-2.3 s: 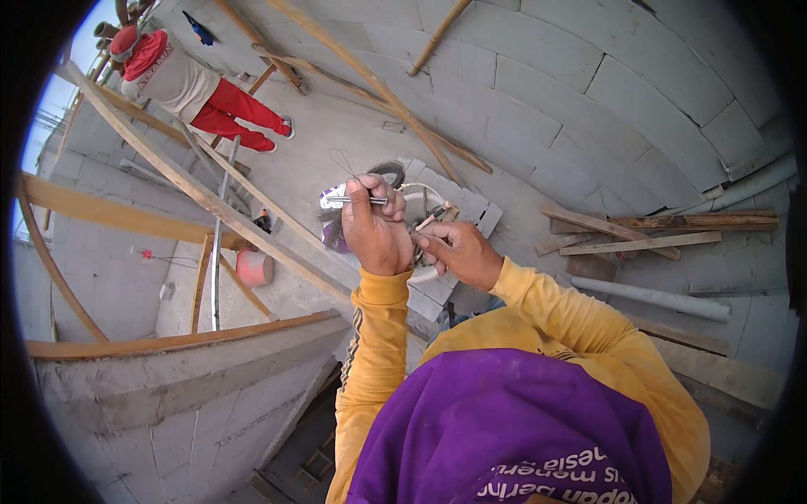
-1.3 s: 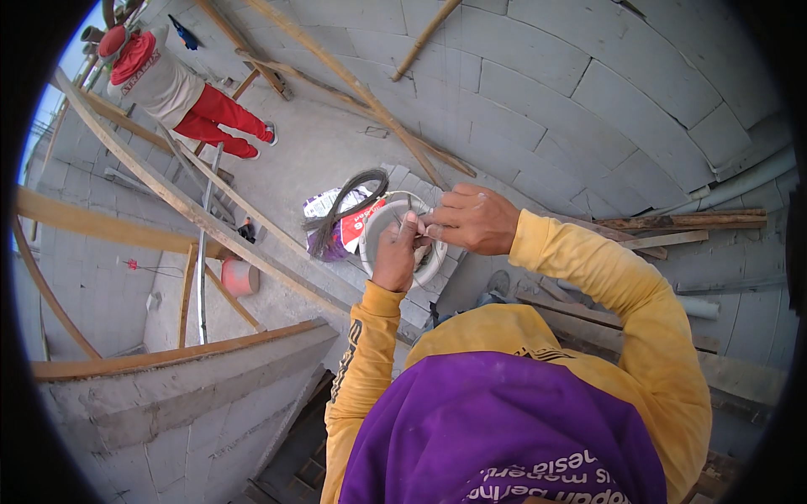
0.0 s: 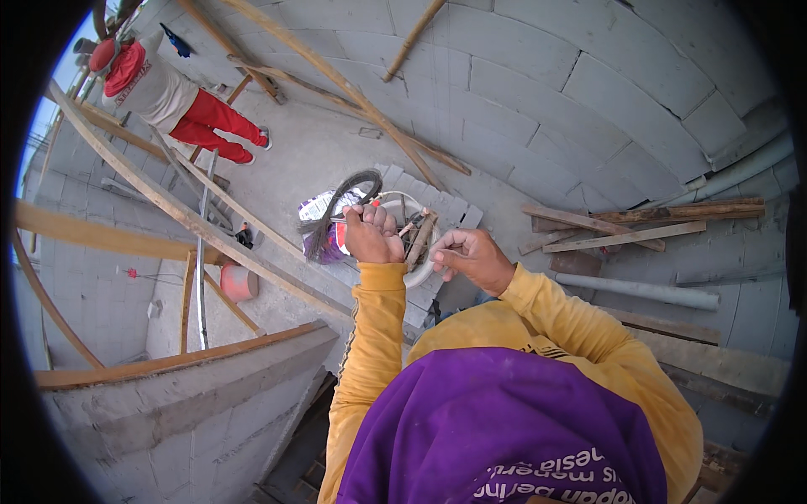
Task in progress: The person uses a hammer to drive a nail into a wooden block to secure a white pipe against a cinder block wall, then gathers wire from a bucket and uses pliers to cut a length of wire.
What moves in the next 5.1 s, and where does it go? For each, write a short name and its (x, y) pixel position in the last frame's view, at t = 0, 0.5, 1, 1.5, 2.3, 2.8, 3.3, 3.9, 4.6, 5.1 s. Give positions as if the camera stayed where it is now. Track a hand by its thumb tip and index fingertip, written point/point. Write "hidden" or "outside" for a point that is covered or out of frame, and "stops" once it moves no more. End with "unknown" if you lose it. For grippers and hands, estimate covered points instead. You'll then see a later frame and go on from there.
short length of tie wire: (417, 239) (426, 254) (393, 243) (427, 237) (451, 254) (458, 257) (461, 251) (474, 259) (451, 244) (476, 260)
steel nail: (343, 219) (363, 235) (381, 249) (404, 233) (437, 255) (450, 267) (453, 259) (457, 267) hidden hidden
steel nail: hidden hidden (498, 229) (450, 234) (475, 235) (482, 235) (490, 242) (499, 249) hidden hidden
left hand: (348, 204)/(361, 208) (386, 218)/(393, 225) (361, 236)/(380, 227) (403, 219)/(423, 202) (435, 254)/(438, 240) (456, 265)/(452, 254) (460, 258)/(461, 254) (469, 264)/(469, 275) (438, 241)/(448, 249) (471, 247)/(467, 265)
right hand: (437, 253)/(434, 254) (451, 275)/(445, 269) (477, 234)/(480, 234) (436, 237)/(444, 254) (460, 241)/(470, 249) (469, 237)/(473, 248) (468, 240)/(478, 246) (483, 261)/(493, 265) (463, 247)/(468, 256) (484, 265)/(490, 264)

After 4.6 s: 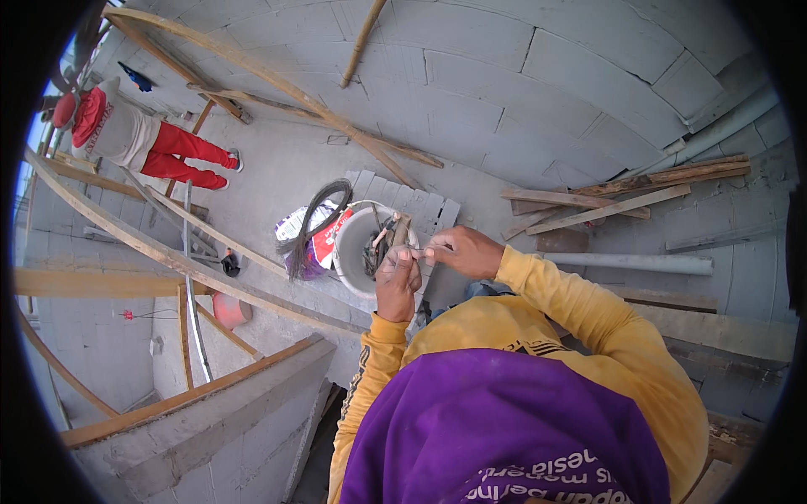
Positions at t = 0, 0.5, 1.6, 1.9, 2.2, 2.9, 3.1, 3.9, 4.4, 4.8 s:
short length of tie wire: (419, 252) (449, 261) (553, 148) (570, 138) (506, 129) (493, 124) (490, 120) (469, 133) (486, 137) (492, 146)
steel nail: hidden hidden hidden hidden hidden (452, 102) (450, 95) (438, 111) (466, 121) (478, 128)
steel nail: hidden hidden hidden hidden hidden (475, 148) (480, 149) (491, 151) (510, 164) (507, 165)
left hand: (405, 251)/(416, 257) (442, 249)/(441, 267) (542, 113)/(535, 136) (548, 120)/(537, 143) (514, 120)/(505, 145) (477, 147)/(487, 159) (483, 142)/(485, 146) (484, 142)/(492, 160) (503, 150)/(499, 172) (504, 161)/(500, 178)
right hand: (431, 253)/(438, 260) (458, 265)/(464, 263) (574, 194)/(571, 201) (602, 145)/(594, 154) (570, 177)/(566, 190) (522, 131)/(521, 139) (515, 132)/(514, 140) (512, 150)/(512, 161) (519, 160)/(525, 169) (516, 152)/(520, 156)

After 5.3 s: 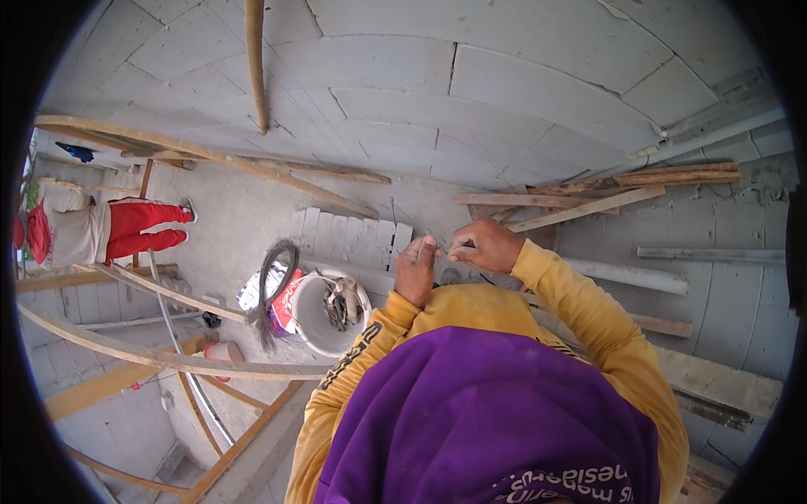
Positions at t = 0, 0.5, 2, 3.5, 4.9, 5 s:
claw hammer with wooden handle: (333, 302) (333, 302) (338, 307) (655, 203) (620, 181) (628, 184)
short length of tie wire: (416, 231) (435, 264) (541, 300) (556, 159) (578, 159) (595, 160)
steel nail: (393, 212) hidden hidden (548, 140) hidden hidden
left hand: (430, 241)/(437, 259) (434, 258)/(440, 270) (321, 325)/(323, 319) (581, 168)/(548, 190) (586, 147)/(578, 168) (595, 144)/(591, 163)
right hand: (454, 258)/(460, 254) (440, 261)/(444, 257) (543, 306)/(546, 296) (642, 186)/(635, 183) (605, 190)/(595, 182) (610, 189)/(600, 183)

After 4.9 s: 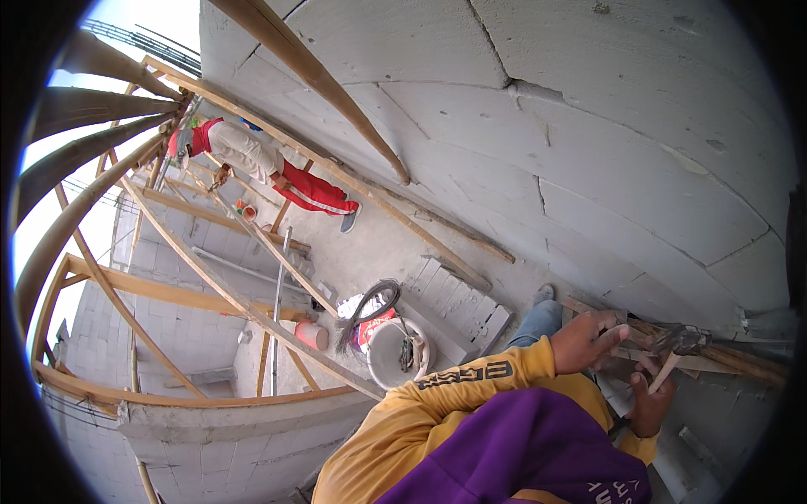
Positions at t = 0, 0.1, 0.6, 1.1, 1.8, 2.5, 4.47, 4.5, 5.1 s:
claw hammer with wooden handle: (666, 368) (672, 376) (727, 380) hidden (715, 462) (724, 450) hidden hidden hidden
short length of tie wire: (618, 335) (633, 343) (711, 331) hidden hidden hidden hidden hidden hidden
left hand: (628, 327)/(616, 343) (638, 328)/(631, 343) (706, 306)/(692, 308) unknown
right hand: (637, 375)/(643, 358) (643, 377)/(646, 361) (714, 376)/(725, 364) unknown

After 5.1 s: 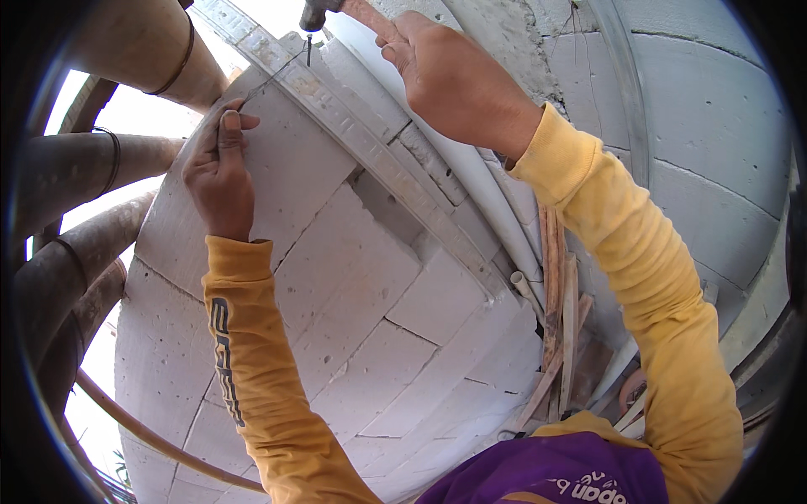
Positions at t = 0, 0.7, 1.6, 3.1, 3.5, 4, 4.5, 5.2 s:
claw hammer with wooden handle: (359, 13) (407, 10) (382, 10) (345, 118) (327, 124) (361, 118) (445, 44) (432, 85)
short length of tie wire: (274, 76) (276, 76) (285, 85) (278, 153) (281, 160) (289, 143) (298, 123) (303, 121)
steel nail: (238, 107) hidden hidden (282, 136) (283, 145) (291, 136) (294, 141) (297, 141)
left hand: (232, 114)/(241, 101) (233, 113)/(246, 99) (248, 125)/(260, 107) (294, 143)/(295, 126) (295, 147)/(299, 136) (295, 160)/(285, 151) (298, 169)/(300, 185) (300, 164)/(300, 185)
right hand: (402, 53)/(400, 38) (393, 56)/(409, 52) (390, 71)/(405, 69) (390, 174)/(401, 160) (387, 168)/(391, 156) (396, 176)/(413, 167) (385, 161)/(401, 153) (388, 170)/(401, 162)

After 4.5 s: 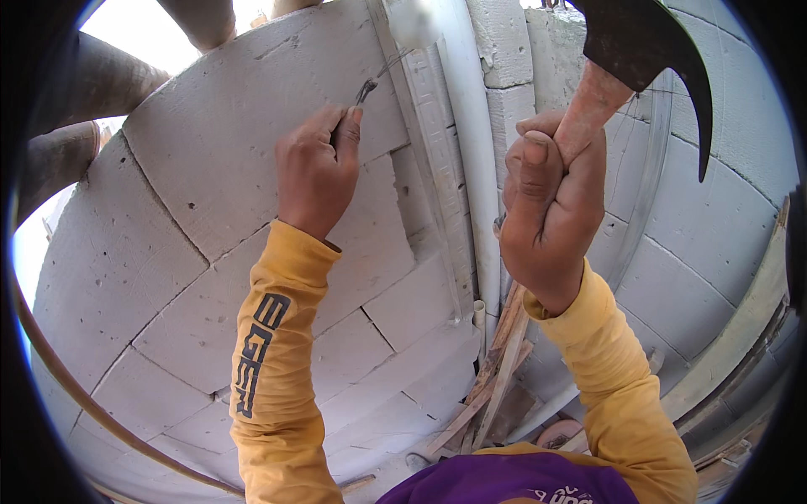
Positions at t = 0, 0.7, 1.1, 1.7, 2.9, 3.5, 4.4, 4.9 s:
claw hammer with wooden handle: (603, 88) (542, 104) (429, 111) (420, 116) (513, 36) (533, 92) (511, 162) (584, 261)
short length of tie wire: (381, 73) (384, 74) (396, 61) (400, 51) (389, 69) stops
left hand: (358, 116)/(347, 134) (361, 113)/(345, 135) (359, 114)/(349, 132) (356, 116)/(344, 130) (440, 163)/(412, 178) (440, 164)/(410, 184) (418, 138)/(396, 153) (452, 193)/(417, 193)
right hand: (502, 143)/(515, 143) (464, 155)/(479, 153) (452, 152)/(469, 153) (436, 166)/(453, 164) (485, 78)/(497, 83) (479, 132)/(489, 131) (500, 206)/(508, 209) (564, 288)/(552, 293)

